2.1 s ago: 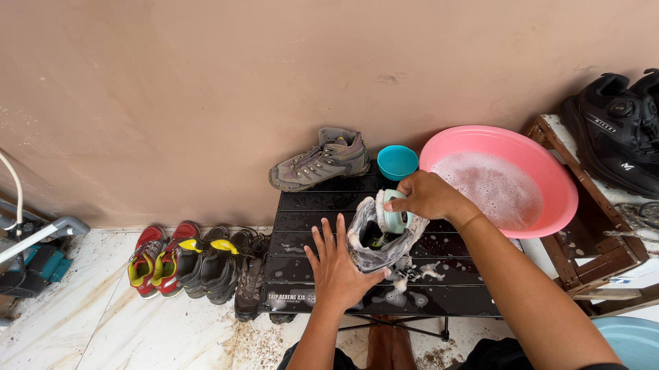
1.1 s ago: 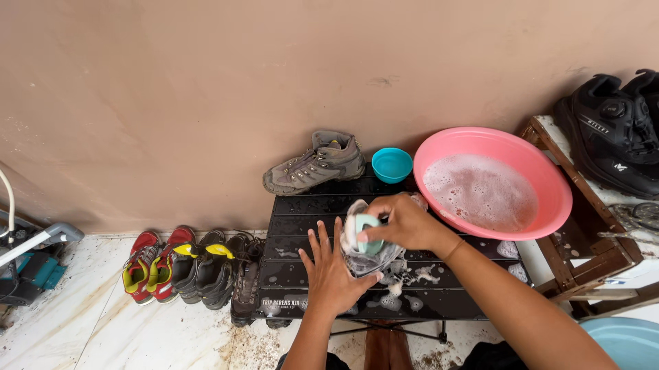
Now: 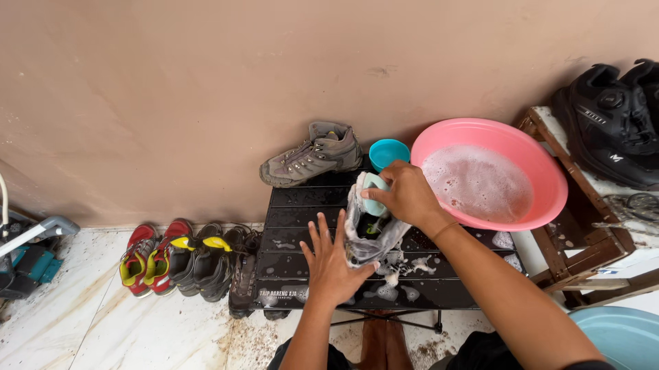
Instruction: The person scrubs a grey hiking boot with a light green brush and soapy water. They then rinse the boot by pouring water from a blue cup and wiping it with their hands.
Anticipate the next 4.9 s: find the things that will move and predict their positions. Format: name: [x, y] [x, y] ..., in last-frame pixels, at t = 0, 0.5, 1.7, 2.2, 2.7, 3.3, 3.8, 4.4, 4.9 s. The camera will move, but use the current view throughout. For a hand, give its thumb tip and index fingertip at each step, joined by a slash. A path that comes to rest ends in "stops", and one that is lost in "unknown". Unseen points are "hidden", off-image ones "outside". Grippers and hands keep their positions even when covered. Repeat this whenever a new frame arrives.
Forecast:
grey hiking boot: [379, 226] [377, 228] [373, 233] [376, 237] [378, 240] [378, 243] [380, 243] [402, 254] [401, 254]
light green scrub brush: [372, 194] [370, 200] [351, 223] [351, 226] [352, 226] [366, 210] [361, 220] [381, 203] [378, 185]
left hand: [378, 266]/[340, 210] [376, 261]/[340, 212] [374, 260]/[335, 215] [369, 262]/[340, 214] [370, 262]/[341, 214] [357, 263]/[337, 226] [345, 252]/[324, 215] [392, 244]/[356, 195] [386, 246]/[354, 195]
right hand: [369, 189]/[381, 188] [359, 198]/[394, 196] [340, 224]/[361, 222] [349, 222]/[357, 220] [349, 224]/[357, 220] [363, 192]/[372, 200] [358, 213]/[382, 225] [379, 200]/[389, 207] [381, 178]/[392, 189]

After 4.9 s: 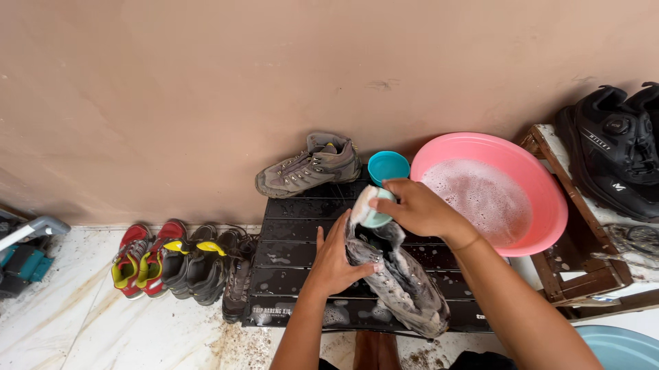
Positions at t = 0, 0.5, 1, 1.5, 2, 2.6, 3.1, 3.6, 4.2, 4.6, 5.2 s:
grey hiking boot: [395, 275] [396, 276] [398, 280] [395, 280] [393, 285] stops
light green scrub brush: [374, 207] [370, 223] [366, 224] [360, 226] [359, 230] [365, 231] [378, 247] [379, 251] [368, 244] [372, 240] [374, 224]
left hand: [380, 268]/[349, 212] [380, 267]/[349, 211] [380, 268]/[350, 212] [374, 267]/[349, 210] [369, 272]/[349, 211] [372, 273]/[351, 212] [369, 276]/[351, 212] [369, 280]/[350, 216] [362, 277]/[353, 218] [369, 274]/[356, 216] [371, 272]/[353, 215]
right hand: [378, 200]/[388, 211] [367, 217]/[383, 225] [362, 220]/[372, 223] [362, 233]/[365, 229] [366, 238]/[359, 231] [375, 242]/[365, 224] [396, 273]/[398, 262] [395, 277]/[397, 266] [379, 262]/[386, 256] [378, 256]/[390, 252] [375, 217]/[383, 213]

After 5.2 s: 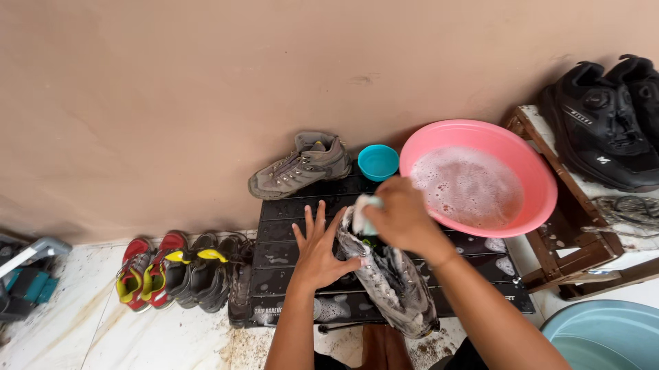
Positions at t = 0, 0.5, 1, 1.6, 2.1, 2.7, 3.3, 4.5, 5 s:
light green scrub brush: [367, 215] [421, 260] [415, 275] [474, 207] [432, 238] [392, 256] [388, 266] [411, 287] [407, 279]
left hand: [367, 262]/[345, 208] [354, 254]/[340, 217] [360, 245]/[335, 227] [336, 255]/[339, 265] [340, 258]/[339, 268] [342, 261]/[345, 267] stops
right hand: [367, 207]/[375, 204] [439, 236]/[423, 248] [412, 261]/[413, 248] [477, 199]/[477, 177] [435, 244]/[442, 212] [395, 268]/[387, 242] [392, 280]/[379, 256] [413, 300]/[402, 268] [407, 294]/[404, 261]

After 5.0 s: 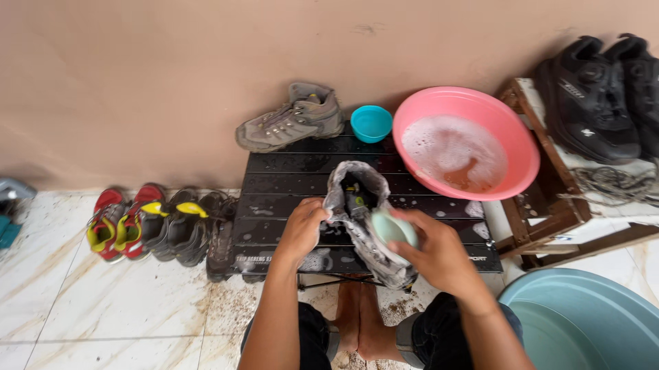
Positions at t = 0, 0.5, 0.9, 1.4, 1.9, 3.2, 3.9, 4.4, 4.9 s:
grey hiking boot: [369, 226] [368, 228] [366, 226] [367, 223] [363, 224] [350, 201] [344, 198] [343, 202] [341, 205]
light green scrub brush: [392, 231] [357, 203] [371, 222] [395, 218] [415, 245] [422, 219] stops
blue plastic cup: [371, 123] [371, 123] [371, 123] [371, 123] [371, 123] [374, 122] [345, 111] [332, 114] [343, 85]
left hand: [326, 213]/[333, 222] [330, 205]/[330, 210] [327, 207]/[328, 215] [323, 206]/[326, 212] [316, 207]/[323, 211] [348, 200]/[326, 181] [339, 194]/[304, 169] [368, 195]/[363, 200] [352, 162]/[344, 164]
right hand: [391, 246]/[391, 215] [353, 217]/[353, 184] [369, 234]/[363, 205] [387, 233]/[392, 203] [412, 254]/[403, 225] [374, 131]/[369, 142] [356, 139]/[357, 130] [333, 142]/[335, 133] [333, 100]/[333, 99]

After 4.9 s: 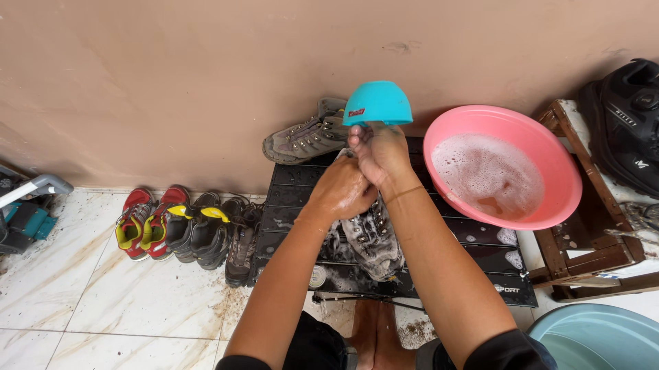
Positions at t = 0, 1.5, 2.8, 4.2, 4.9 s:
grey hiking boot: [367, 224] [353, 217] stops
blue plastic cup: [377, 105] outside [394, 197] [352, 180] [433, 192]
left hand: [380, 182]/[372, 184] [544, 308]/[557, 302] [379, 243]/[381, 239] [380, 257]/[371, 247] [407, 228]/[400, 227]
right hand: [364, 118]/[364, 117] outside [393, 213]/[396, 193] [361, 184]/[362, 177] [432, 213]/[433, 191]

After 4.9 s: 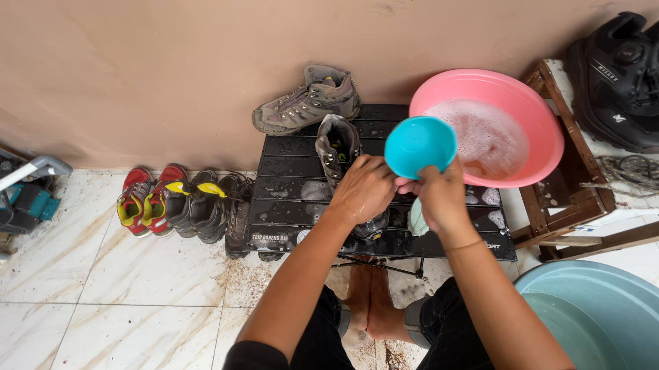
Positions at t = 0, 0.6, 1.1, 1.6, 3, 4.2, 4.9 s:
grey hiking boot: [350, 175] [350, 175] [350, 175] [350, 175] [346, 182] [350, 196] [350, 196]
blue plastic cup: [420, 148] [596, 330] [520, 360] [507, 336] [419, 136] [319, 115] [389, 137]
left hand: [398, 188]/[392, 188] [555, 281]/[566, 278] [571, 332]/[585, 327] [539, 291]/[553, 284] [341, 187]/[363, 168] [343, 187]/[336, 177] [339, 183]/[333, 167]
right hand: [421, 172]/[423, 152] [583, 339]/[621, 342] [497, 358]/[533, 365] [512, 351]/[516, 346] [431, 139]/[429, 148] [320, 130]/[323, 122] [400, 125]/[389, 122]

